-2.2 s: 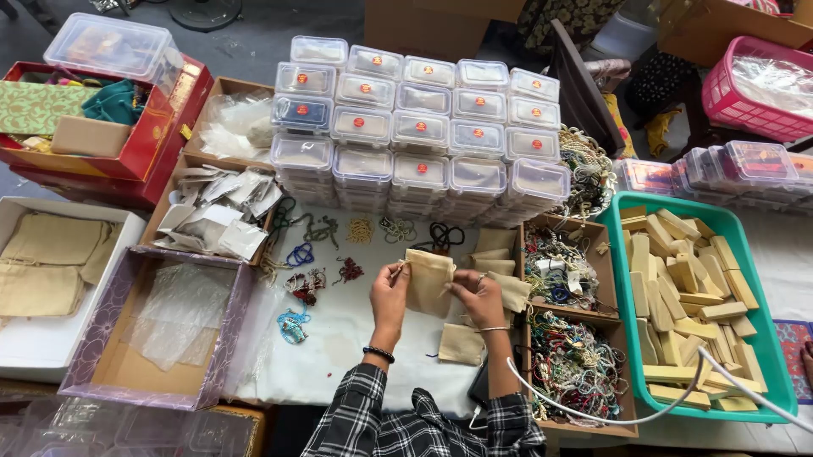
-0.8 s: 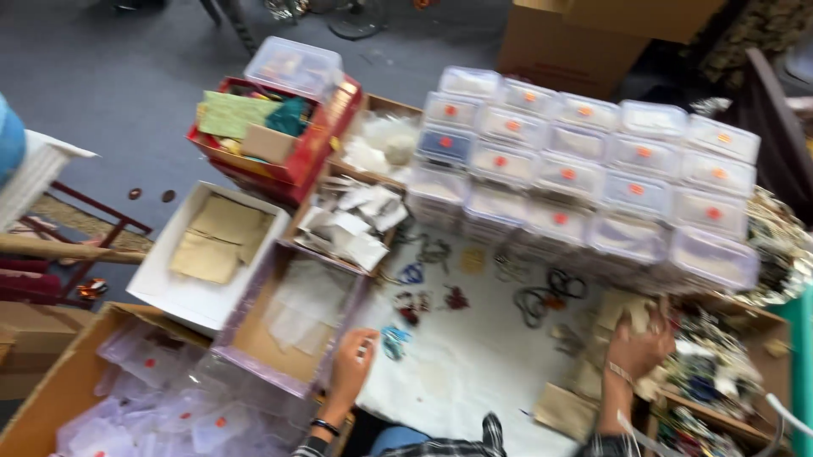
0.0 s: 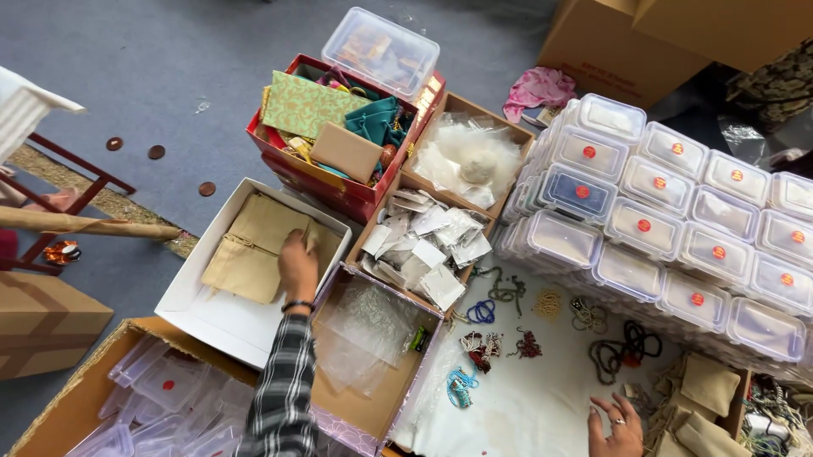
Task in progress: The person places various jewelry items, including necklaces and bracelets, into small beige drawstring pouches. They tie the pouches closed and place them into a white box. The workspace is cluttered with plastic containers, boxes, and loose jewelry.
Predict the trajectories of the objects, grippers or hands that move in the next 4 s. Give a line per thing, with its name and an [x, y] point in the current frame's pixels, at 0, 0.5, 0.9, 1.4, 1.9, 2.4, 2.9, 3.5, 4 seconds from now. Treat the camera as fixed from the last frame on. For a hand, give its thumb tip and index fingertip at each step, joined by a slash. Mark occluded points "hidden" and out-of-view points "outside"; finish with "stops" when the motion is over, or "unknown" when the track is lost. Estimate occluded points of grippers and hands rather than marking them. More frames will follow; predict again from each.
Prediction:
beige drawstring pouch: [300, 239] [485, 385] [548, 413] [558, 424] [545, 402] [574, 408] [576, 416] [568, 414] [574, 418]
pale translucent bead bracelet: [639, 397] [639, 397] [639, 397] [639, 397] [622, 406] [604, 416] [590, 419] hidden hidden
left hand: [312, 243]/[302, 230] [475, 410]/[484, 395] outside/[545, 433] [552, 438]/[540, 437] [544, 411]/[541, 402] [574, 415]/[563, 406] [568, 416]/[562, 412] [562, 416]/[557, 414] [563, 421]/[559, 418]
right hand: [595, 410]/[594, 404] [511, 375]/[497, 366] [555, 425]/[551, 401] [566, 430]/[567, 411] [617, 417]/[627, 385] [621, 418]/[619, 408] [603, 426]/[597, 414] outside/[584, 428] outside/[593, 442]

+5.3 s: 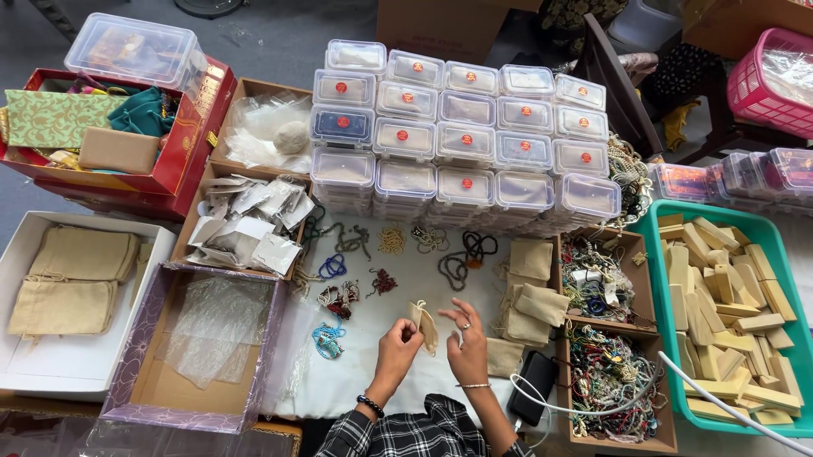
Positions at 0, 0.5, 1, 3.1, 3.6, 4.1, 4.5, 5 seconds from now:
beige drawstring pouch: [426, 328] [425, 329] [429, 329] hidden [542, 273] stops
beige drawstring pouch: hidden hidden hidden [80, 294] [71, 289] [167, 242] [354, 336] [382, 341]
left hand: [418, 332]/[415, 335] [409, 331]/[414, 314] [430, 346]/[424, 321] [130, 258]/[127, 258] [123, 259]/[117, 258] [128, 256]/[146, 249] [312, 324]/[335, 316] [341, 341]/[349, 335]
right hand: [454, 336]/[441, 313] [447, 329]/[445, 322] [447, 349]/[446, 330] unknown

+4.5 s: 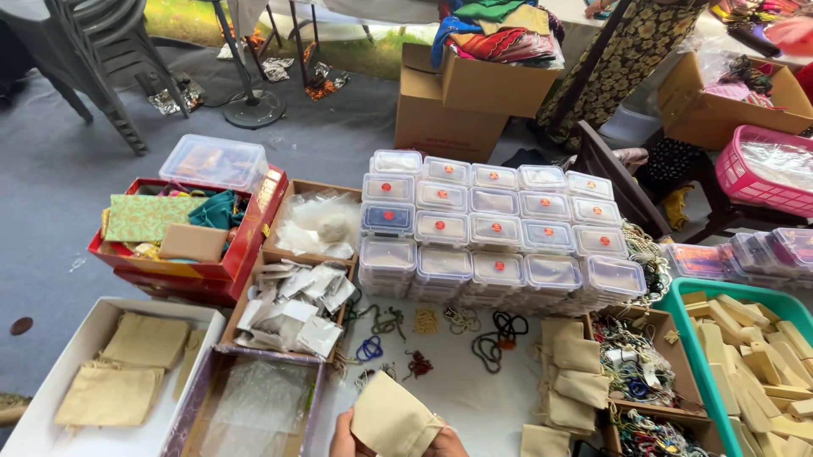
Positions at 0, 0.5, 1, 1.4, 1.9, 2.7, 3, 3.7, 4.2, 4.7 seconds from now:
beige drawstring pouch: [394, 419] [423, 424] [460, 426] [458, 421] [458, 429] [435, 395] [427, 382] [455, 381] [475, 408] [508, 405]
golden bead necklace: [424, 321] [424, 321] [424, 321] [424, 321] [424, 321] [424, 321] [433, 334] [460, 377] hidden hidden
left hand: [352, 406]/[373, 398] [378, 426]/[385, 419] [466, 442]/[449, 426] [449, 432]/[446, 429] [454, 435]/[455, 415] [445, 416]/[415, 369] [437, 405]/[410, 362] [462, 402]/[442, 360] [465, 409]/[480, 395] [496, 410]/[495, 392]
right hand: [431, 413]/[418, 403] [465, 418]/[449, 418] [461, 430]/[459, 429] [468, 429]/[474, 420] [465, 434]/[459, 418] [453, 357]/[446, 354] [430, 333]/[413, 315] [472, 376]/[463, 367] [496, 409]/[485, 386] [525, 411]/[525, 398]

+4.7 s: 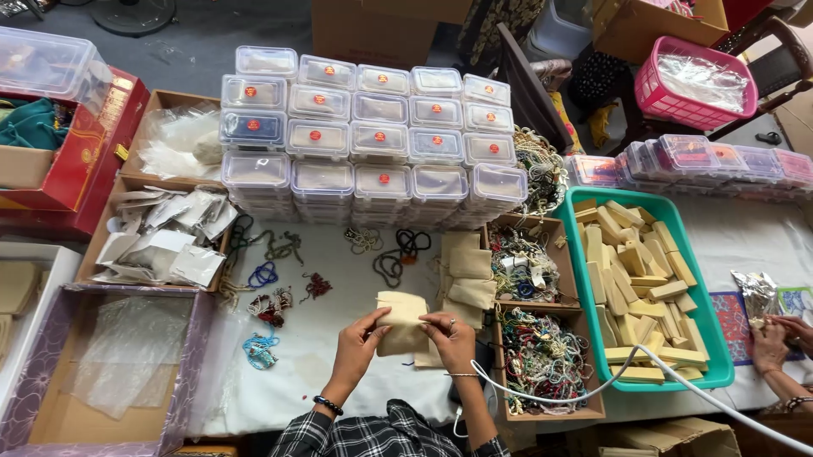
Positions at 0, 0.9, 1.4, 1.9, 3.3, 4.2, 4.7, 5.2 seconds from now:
beige drawstring pouch: [401, 322] hidden hidden hidden [459, 315] stops
beige drawstring pouch: hidden hidden outside outside [347, 324] [367, 303] [373, 296] [368, 283]
grey-brown bead necklace: [387, 267] [387, 267] [387, 267] [387, 267] [387, 267] [405, 259] [399, 287] [390, 296]
left hand: [389, 328]/[389, 311] [172, 338]/[170, 328] [35, 292]/[2, 284] [3, 279]/outside [346, 337]/[342, 339] [373, 307]/[370, 308] [365, 305]/[364, 298] [362, 307]/[351, 301]

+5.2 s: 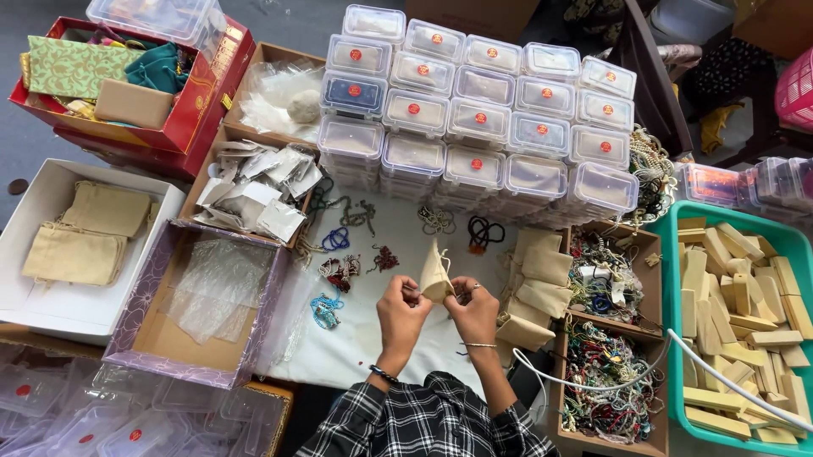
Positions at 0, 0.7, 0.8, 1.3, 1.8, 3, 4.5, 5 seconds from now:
beige drawstring pouch: [434, 273] [433, 294] [432, 293] [433, 290] [432, 289] [433, 293] hidden [474, 294]
beige drawstring pouch: [74, 255] [74, 255] [74, 255] [74, 255] [74, 255] [74, 255] [71, 237] [180, 195]
left hand: [425, 296]/[415, 287] [429, 304]/[417, 290] [429, 303]/[417, 290] [430, 300]/[418, 287] [432, 297]/[419, 287] [417, 297]/[414, 287] [103, 212]/[97, 209] [237, 233]/[228, 234]
right hand: [447, 295]/[450, 284] [479, 286]/[478, 272] [485, 283]/[483, 270] [454, 280]/[451, 267] [452, 284]/[445, 274] [453, 303]/[446, 291] unknown

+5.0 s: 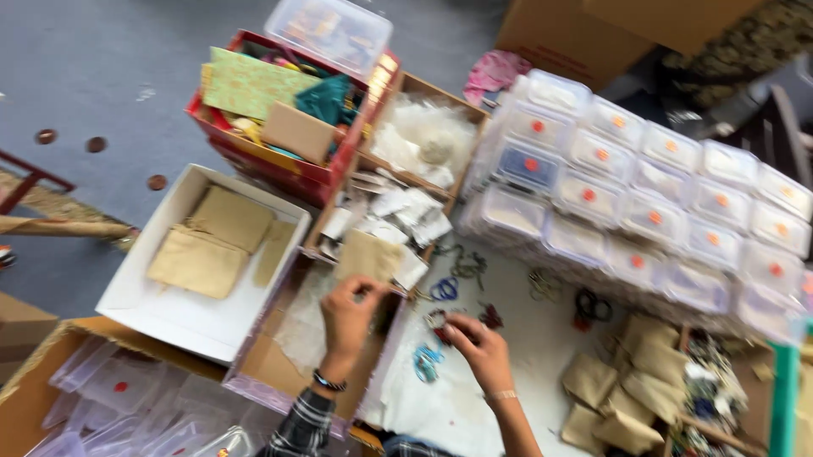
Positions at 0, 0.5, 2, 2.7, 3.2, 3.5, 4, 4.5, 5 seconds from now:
beige drawstring pouch: [368, 261] [492, 390] [577, 366] [568, 370] [566, 367] [566, 369] [567, 373] [560, 361] [562, 368]
dark bead necklace with orange tassel: [591, 307] [591, 307] [588, 352] [577, 359] [611, 373] [606, 370] [561, 361] hidden hidden
left hand: [382, 287]/[374, 286] [508, 409]/[484, 393] [541, 358]/[531, 357] [538, 356]/[531, 355] [539, 359]/[533, 356] [539, 358]/[533, 355] [539, 357]/[531, 354] [530, 354]/[527, 339] [534, 359]/[537, 338]
right hand: [451, 329]/[447, 319] [501, 380]/[504, 367] [590, 358]/[589, 354] [586, 374]/[584, 364] [615, 378]/[613, 364] [605, 372]/[606, 359] [557, 366]/[561, 351] [537, 353]/[539, 337] [541, 366]/[549, 340]

